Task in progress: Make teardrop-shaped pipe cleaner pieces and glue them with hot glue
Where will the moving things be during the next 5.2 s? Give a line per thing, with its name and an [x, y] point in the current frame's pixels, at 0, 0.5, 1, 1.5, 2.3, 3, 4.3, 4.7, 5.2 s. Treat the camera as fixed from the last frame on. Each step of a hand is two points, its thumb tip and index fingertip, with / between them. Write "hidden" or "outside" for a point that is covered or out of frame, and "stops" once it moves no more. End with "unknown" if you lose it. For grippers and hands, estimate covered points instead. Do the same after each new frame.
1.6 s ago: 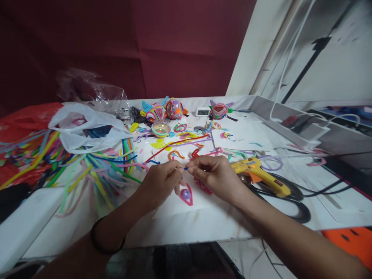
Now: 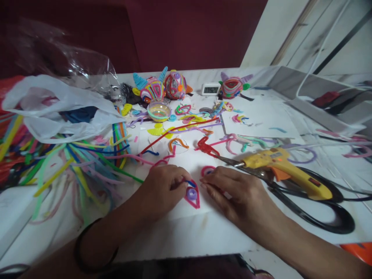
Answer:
left hand: [184, 185]/[192, 188] [185, 181]/[193, 186] [187, 197]/[192, 188] [188, 195]/[195, 187] [188, 200]/[194, 188] [188, 194]/[195, 182] [177, 183]/[181, 190] [176, 187]/[180, 191] [176, 183]/[181, 188]
right hand: [208, 186]/[200, 187] [208, 191]/[200, 191] [209, 198]/[201, 199] [214, 205]/[200, 207] [208, 204]/[200, 204] [198, 183]/[198, 184] [197, 180]/[188, 184] [194, 181]/[187, 187] [194, 181]/[186, 183]

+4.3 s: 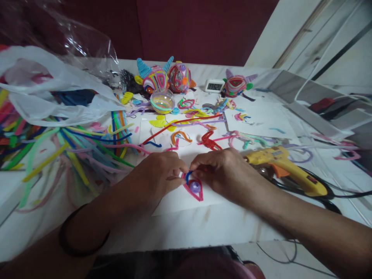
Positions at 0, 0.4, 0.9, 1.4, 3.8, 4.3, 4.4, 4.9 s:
short blue pipe cleaner piece: [188, 175] [188, 177] [188, 175] [188, 162] [178, 147] stops
yellow hot glue gun: [281, 162] [281, 162] [281, 162] [281, 162] [232, 155] [226, 158] [225, 158] [223, 156]
left hand: [181, 175]/[184, 181] [179, 179]/[183, 183] [179, 174]/[184, 180] [184, 164]/[180, 170] [175, 149]/[176, 156] [176, 150]/[176, 158] stops
right hand: [201, 173]/[192, 177] [198, 173]/[191, 179] [198, 173]/[190, 175] [223, 161]/[215, 157] [229, 173]/[227, 166] [223, 172]/[222, 166] [224, 173]/[221, 165] [223, 170]/[224, 165]

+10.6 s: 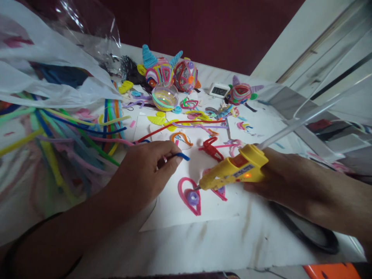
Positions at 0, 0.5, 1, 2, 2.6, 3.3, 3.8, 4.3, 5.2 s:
short blue pipe cleaner piece: [183, 156] [186, 162] [190, 169] [188, 179] [186, 183] [186, 187] [186, 190] [186, 191] [191, 187]
yellow hot glue gun: hidden [267, 164] [264, 174] hidden [275, 172] stops
left hand: [179, 159]/[181, 165] [183, 165]/[183, 165] [183, 170]/[184, 175] [180, 176]/[183, 181] [175, 189]/[182, 192] [176, 192]/[181, 193] [176, 193]/[181, 195] [175, 191]/[176, 199] [176, 191]/[178, 198]

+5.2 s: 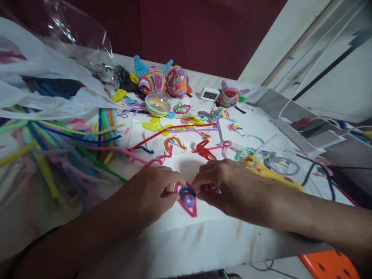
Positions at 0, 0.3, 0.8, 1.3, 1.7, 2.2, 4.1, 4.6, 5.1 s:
left hand: [172, 195]/[174, 201] [173, 194]/[176, 202] [174, 195]/[186, 198] [175, 193]/[184, 200] [176, 194]/[183, 199] [173, 194]/[184, 199] [175, 195]/[177, 203] [174, 195]/[173, 204] [175, 194]/[182, 199]
right hand: [203, 191]/[199, 201] [201, 192]/[196, 202] [200, 191]/[195, 202] [199, 190]/[196, 202] [199, 188]/[195, 199] [196, 186]/[196, 196] [194, 186]/[199, 194] unknown

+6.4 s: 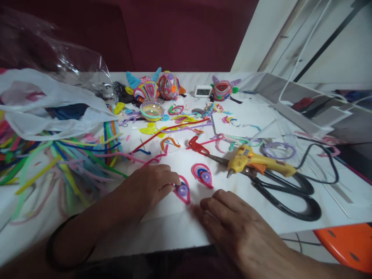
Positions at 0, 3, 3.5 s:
right hand: [205, 221]/[196, 215] [200, 205]/[193, 201] [214, 211]/[209, 199]

